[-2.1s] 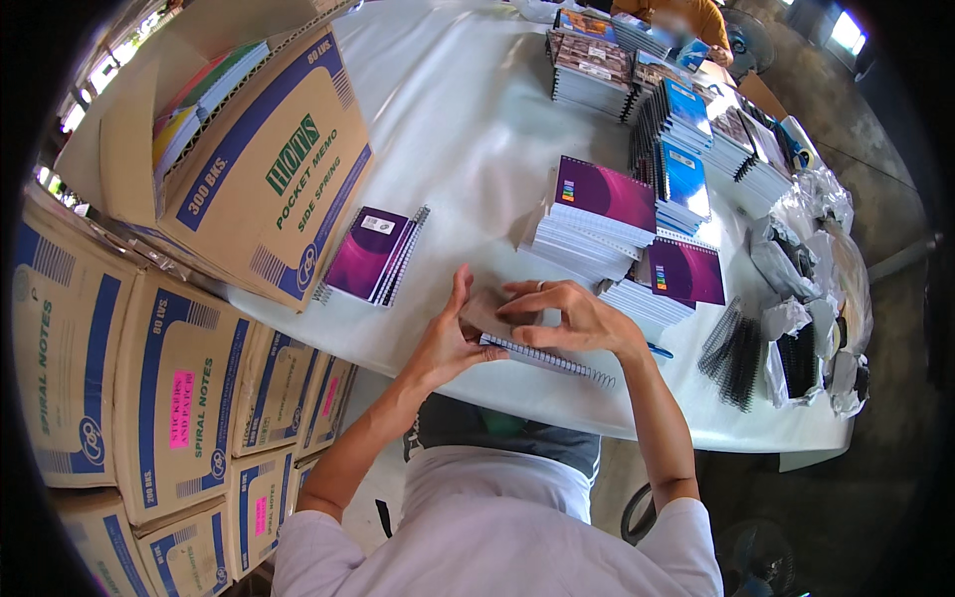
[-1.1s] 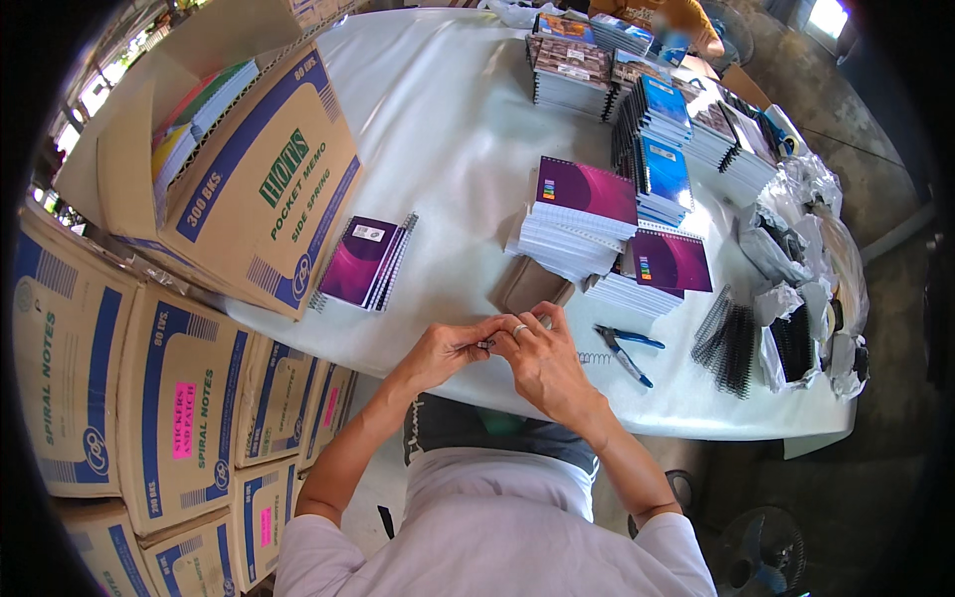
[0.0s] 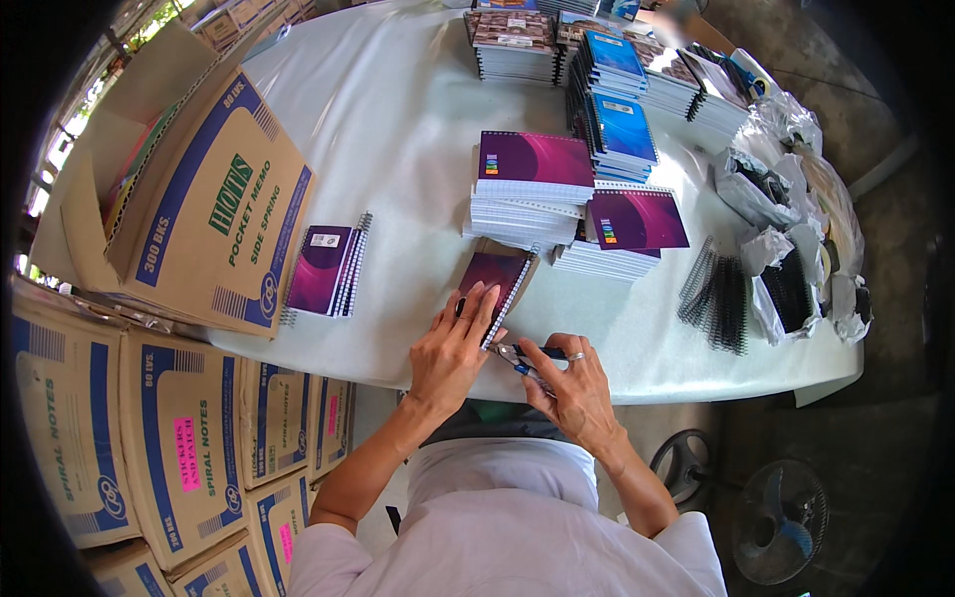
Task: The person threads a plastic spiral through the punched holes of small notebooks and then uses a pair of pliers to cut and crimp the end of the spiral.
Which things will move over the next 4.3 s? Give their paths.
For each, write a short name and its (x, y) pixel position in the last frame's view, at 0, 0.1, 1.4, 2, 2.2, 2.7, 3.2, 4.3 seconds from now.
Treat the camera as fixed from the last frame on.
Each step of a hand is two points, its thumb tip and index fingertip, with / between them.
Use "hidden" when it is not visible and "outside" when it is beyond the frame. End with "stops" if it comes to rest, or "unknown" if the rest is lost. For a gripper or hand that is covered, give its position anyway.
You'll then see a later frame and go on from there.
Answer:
purple pocket notebook: (489, 294) (489, 293) (319, 267) stops
purple pocket notebook: (534, 158) (534, 158) (535, 166) (530, 164) (525, 160) (528, 160) (506, 167) (498, 291)
blue-handled pliers: (522, 360) (517, 365) (605, 311) stops
black spiral coil: (513, 297) (513, 297) (346, 261) stops
left hand: (494, 330)/(495, 285) (494, 333)/(496, 286) (384, 303)/(387, 257) (400, 303)/(414, 263) (403, 304)/(417, 266) (410, 306)/(425, 268) (429, 177)/(483, 181) (460, 305)/(480, 266)
right hand: (528, 379)/(525, 341) (526, 386)/(521, 360) (510, 204)/(485, 182) (510, 189)/(486, 174) (509, 186)/(486, 173) (507, 182)/(484, 171) (519, 197)/(482, 150) (535, 324)/(558, 275)

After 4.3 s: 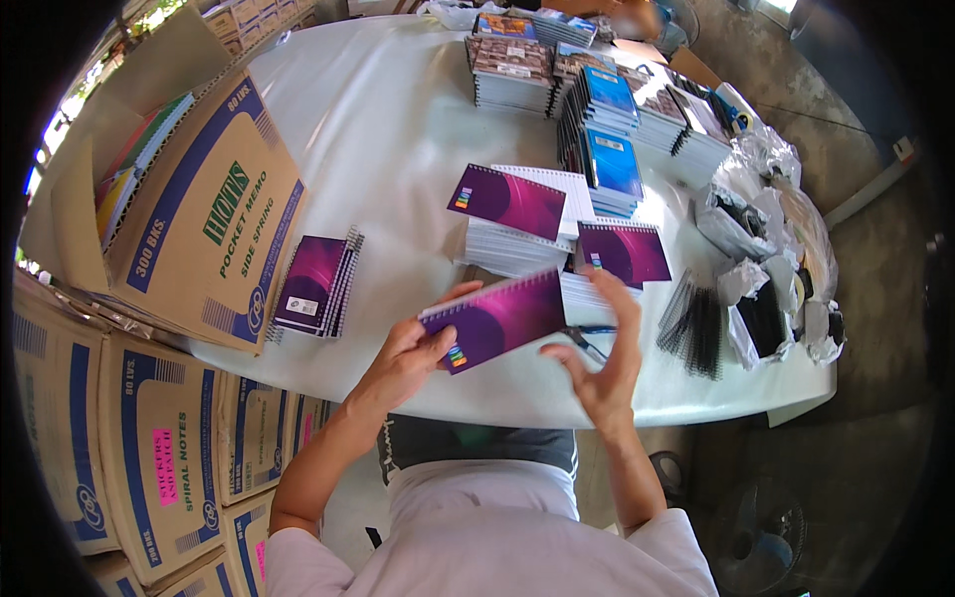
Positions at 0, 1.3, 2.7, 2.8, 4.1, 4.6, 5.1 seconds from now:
purple pocket notebook: (495, 319) (493, 372) (495, 371) (496, 371) (470, 386) (472, 375) (476, 370)
blue-handled pliers: (586, 339) (586, 339) (586, 339) (586, 339) (586, 339) (646, 363) (545, 399)
black spiral coil: hidden hidden (592, 381) (591, 382) (558, 412) (562, 383) (564, 355)
left hand: (459, 331)/(478, 293) (515, 388)/(531, 340) (522, 382)/(533, 341) (525, 383)/(537, 343) (508, 411)/(535, 372) (516, 391)/(534, 352) (509, 378)/(526, 342)
right hand: (530, 352)/(556, 307) (672, 276)/(684, 282) (552, 392)/(559, 372) (552, 392)/(560, 372) (529, 339)/(532, 309) (623, 379)/(639, 353) (535, 412)/(556, 385)

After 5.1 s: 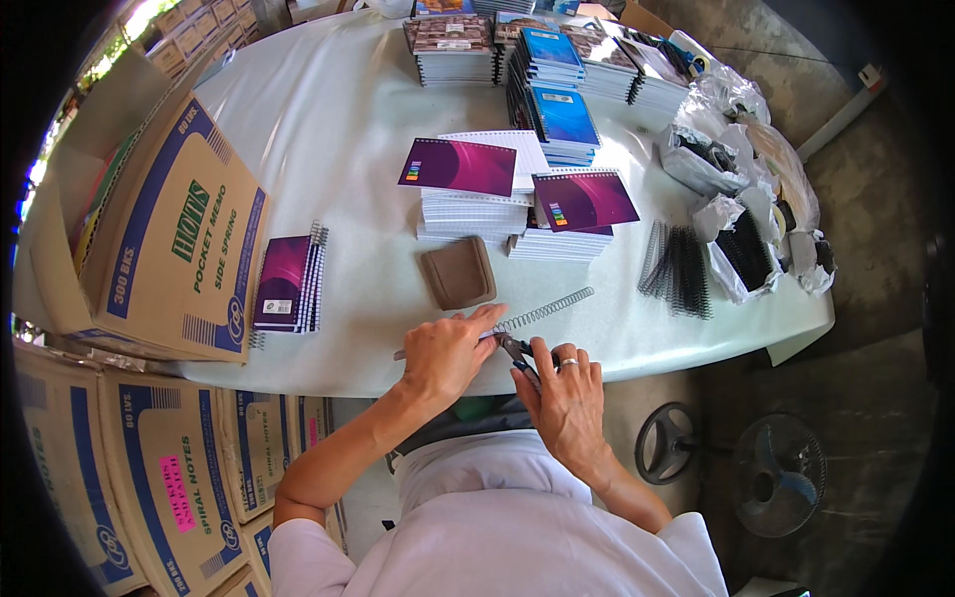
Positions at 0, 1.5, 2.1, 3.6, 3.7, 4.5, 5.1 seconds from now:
blue-handled pliers: (519, 355) (562, 319) stops
brown rectangular pad: (458, 273) (458, 273) (458, 273) (504, 320) (500, 322) (491, 324) (480, 315)
black spiral coil: (540, 312) (538, 342) (533, 340) (529, 339) (527, 338) (523, 344) (513, 334)
left hand: (488, 344)/(499, 305) (484, 354)/(495, 322) (474, 349)/(485, 295) (469, 349)/(464, 282) (469, 350)/(464, 283) (469, 357)/(458, 278) (456, 351)/(429, 260)
right hand: (519, 374)/(535, 343) (520, 354)/(514, 336) (495, 347)/(490, 332) (530, 324)/(500, 316) (536, 326)/(502, 318) (516, 331)/(486, 320) (490, 325)/(472, 315)

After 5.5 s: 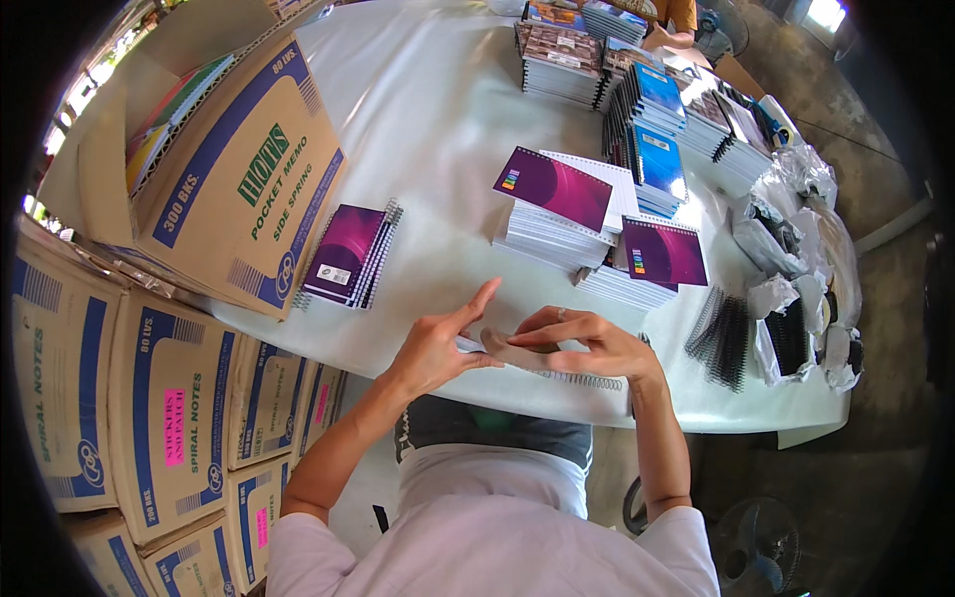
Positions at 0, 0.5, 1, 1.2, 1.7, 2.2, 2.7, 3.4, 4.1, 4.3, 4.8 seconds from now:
purple pocket notebook: (500, 355) (508, 355) (519, 357) (509, 355) (508, 316) (527, 318) (526, 316) (390, 241) (334, 252) stops
blue-handled pliers: (648, 378) (648, 378) (648, 378) (648, 378) (653, 357) (578, 395) (560, 391) (632, 343) stops
brown rectangular pad: (525, 352) (515, 332) (504, 317) (537, 300) stops
black spiral coil: (557, 373) (537, 367) (534, 355) (525, 333) (523, 301) (553, 318) (552, 321) (400, 275) (322, 264) (305, 262) (305, 262)
left hand: (499, 369)/(491, 274) (496, 361)/(472, 263) (495, 358)/(473, 280) (491, 354)/(493, 304) (491, 341)/(490, 282) (524, 356)/(536, 314) (515, 348)/(537, 307) (299, 209)/(329, 188) (384, 238)/(386, 203) (406, 239)/(417, 204) (425, 253)/(442, 220)
right hand: (547, 364)/(518, 344) (520, 351)/(510, 331) (512, 335)/(510, 306) (514, 354)/(520, 321) (620, 345)/(641, 325) (556, 417)/(555, 384) (567, 397)/(551, 372) (422, 271)/(392, 224) (543, 227)/(509, 180) (545, 225)/(508, 189) (542, 213)/(521, 195)

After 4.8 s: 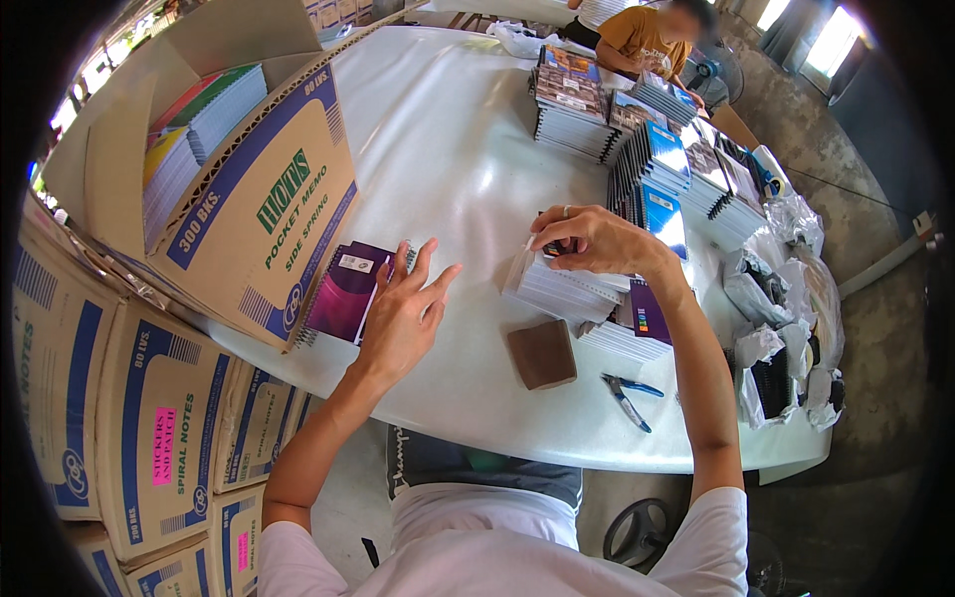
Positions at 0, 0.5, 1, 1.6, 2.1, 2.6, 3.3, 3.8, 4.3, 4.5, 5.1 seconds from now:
purple pocket notebook: (583, 249) (579, 247) (576, 249) (583, 228) (548, 377) (533, 398) (540, 404) (536, 402) (534, 403) stops
left hand: (439, 300)/(458, 269) (456, 304)/(474, 273) (546, 229)/(554, 232) (550, 204)/(559, 210) (484, 373)/(516, 333) (527, 409)/(504, 330) (552, 420)/(576, 384) (550, 417)/(567, 381) (551, 418)/(565, 384) (551, 416)/(563, 381) (548, 421)/(569, 393)
right hand: (554, 269)/(535, 250) (556, 259)/(539, 240) (558, 298)/(550, 263) (572, 305)/(565, 266) (606, 384)/(611, 355) (547, 413)/(558, 394) (707, 345)/(711, 347) (588, 417)/(587, 401) (592, 408)/(583, 400) (582, 429)/(574, 421) (583, 418)/(581, 410)

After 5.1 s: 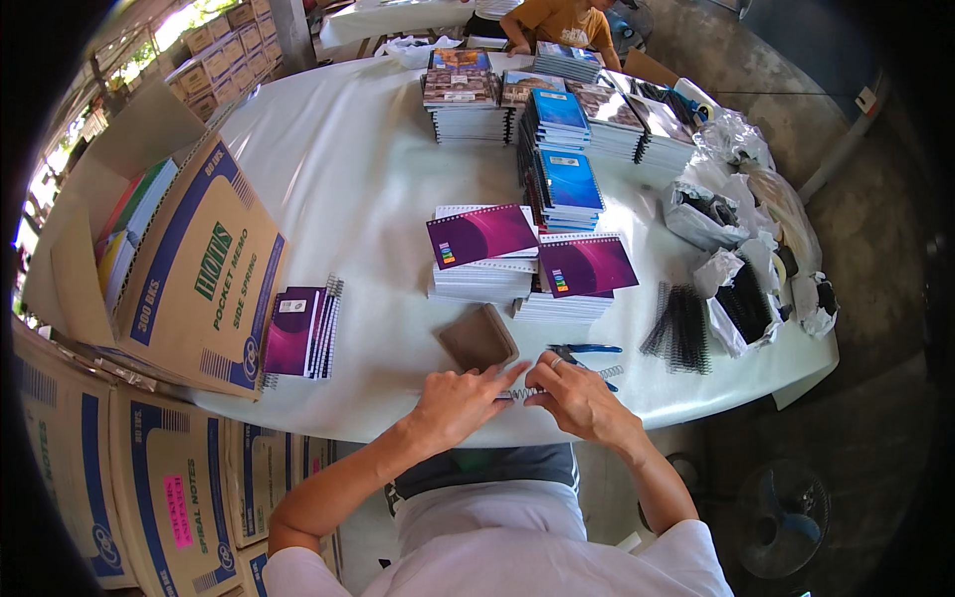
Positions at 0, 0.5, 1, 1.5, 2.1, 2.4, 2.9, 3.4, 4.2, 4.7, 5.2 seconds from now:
purple pocket notebook: (480, 396) (462, 405) (478, 388) (469, 389) (444, 400) (453, 393) (450, 384) (445, 382) (458, 385) (464, 381) (449, 347)
brown rectangular pad: (477, 339) (472, 340) (512, 374) (505, 366) (491, 371) (476, 370) (460, 366) (454, 370) (449, 333) stops
black spiral coil: (555, 396) (531, 409) (539, 392) (514, 381) (520, 404) (513, 388) (485, 384) (476, 392) (464, 350) (477, 376) (457, 335)
left hand: (506, 405)/(519, 372) (486, 421)/(498, 362) (488, 405)/(476, 316) (482, 396)/(469, 311) (474, 411)/(463, 323) (460, 406)/(450, 319) (446, 400)/(429, 313) (440, 395)/(409, 309) (435, 386)/(440, 354) (452, 394)/(428, 328) (454, 371)/(443, 324)
right hand: (533, 393)/(528, 386) (501, 361)/(473, 347) (533, 377)/(514, 363) (535, 373)/(500, 354) (499, 392)/(485, 373) (492, 376)/(464, 363) (493, 365)/(455, 357) (464, 373)/(445, 359) (450, 384)/(447, 352) (475, 386)/(465, 375) (581, 376)/(582, 343)

